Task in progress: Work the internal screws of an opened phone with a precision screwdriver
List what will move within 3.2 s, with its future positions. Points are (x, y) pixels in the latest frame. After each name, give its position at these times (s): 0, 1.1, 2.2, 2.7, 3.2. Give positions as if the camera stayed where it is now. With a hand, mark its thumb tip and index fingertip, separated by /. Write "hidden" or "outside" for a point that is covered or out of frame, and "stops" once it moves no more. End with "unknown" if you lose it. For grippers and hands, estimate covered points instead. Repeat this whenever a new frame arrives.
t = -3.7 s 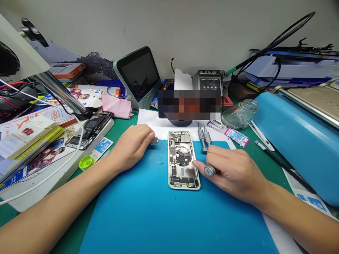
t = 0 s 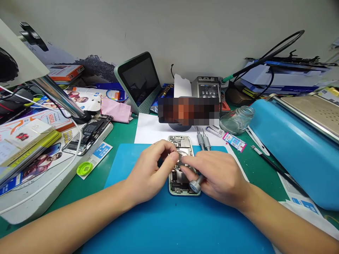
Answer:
grey precision screwdriver: (197, 184) (204, 188) (198, 187) (195, 187) (189, 195)
left hand: (177, 153)/(176, 159) (184, 163)/(178, 169) unknown
right hand: (185, 166)/(184, 164) (185, 169)/(183, 161) (181, 170)/(178, 164) (179, 170)/(175, 164) (179, 177)/(177, 175)

